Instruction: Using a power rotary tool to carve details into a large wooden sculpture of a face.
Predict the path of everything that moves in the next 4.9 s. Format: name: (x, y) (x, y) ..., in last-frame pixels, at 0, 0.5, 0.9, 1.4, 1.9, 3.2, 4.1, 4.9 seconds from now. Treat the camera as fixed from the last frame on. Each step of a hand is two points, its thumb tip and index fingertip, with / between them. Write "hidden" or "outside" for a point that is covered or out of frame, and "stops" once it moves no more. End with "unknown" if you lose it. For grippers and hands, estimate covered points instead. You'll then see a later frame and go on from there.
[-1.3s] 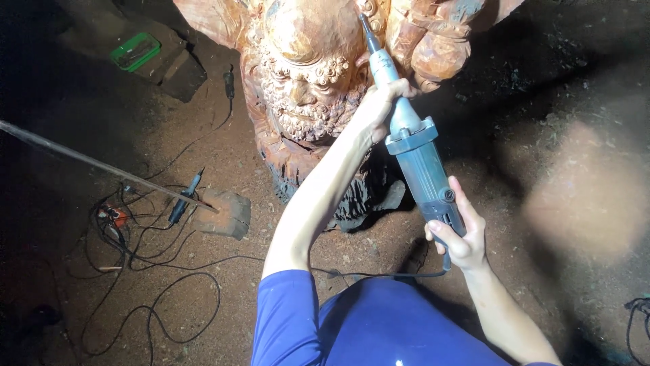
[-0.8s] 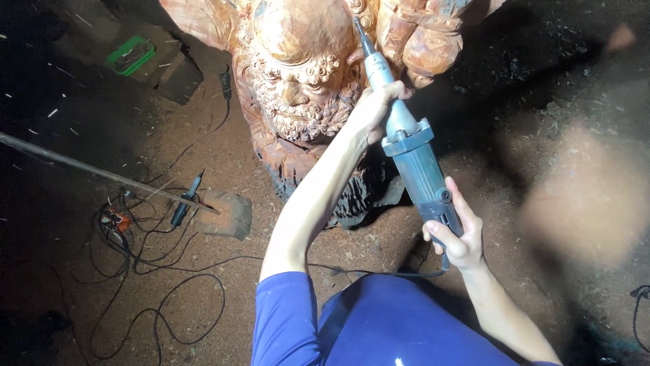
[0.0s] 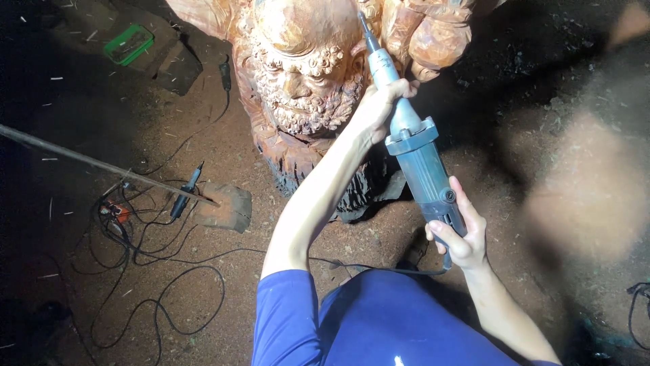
left hand: (418, 90)/(414, 84) (419, 86)/(410, 82) (419, 90)/(412, 84) (420, 91)/(411, 85) (415, 90)/(405, 85) (414, 96)/(410, 90) (415, 99)/(409, 95) (405, 79)/(407, 75)
right hand: (431, 223)/(451, 177) (432, 220)/(453, 175) (433, 225)/(453, 180) (433, 225)/(453, 180) (428, 224)/(449, 179) (426, 228)/(446, 183) (420, 230)/(442, 187) (438, 211)/(453, 165)

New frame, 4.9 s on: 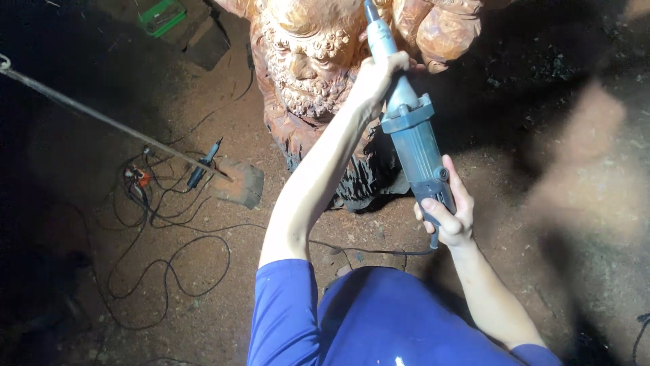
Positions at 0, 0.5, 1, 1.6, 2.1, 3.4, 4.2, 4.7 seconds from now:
large teal and silver rotary grinder: (409, 123) (415, 114) (434, 173) (430, 122) (429, 120) (437, 127) stops
left hand: (408, 65)/(413, 62) (412, 58)/(415, 55) (440, 117)/(442, 113) (427, 61)/(431, 58) (425, 64)/(422, 63) (423, 74)/(425, 73) (417, 80)/(416, 76) (420, 78)/(420, 77)
right hand: (427, 201)/(447, 156) (440, 192)/(456, 145) (457, 244)/(470, 199) (458, 206)/(475, 155) (457, 205)/(472, 155) (475, 199)/(484, 151) stops

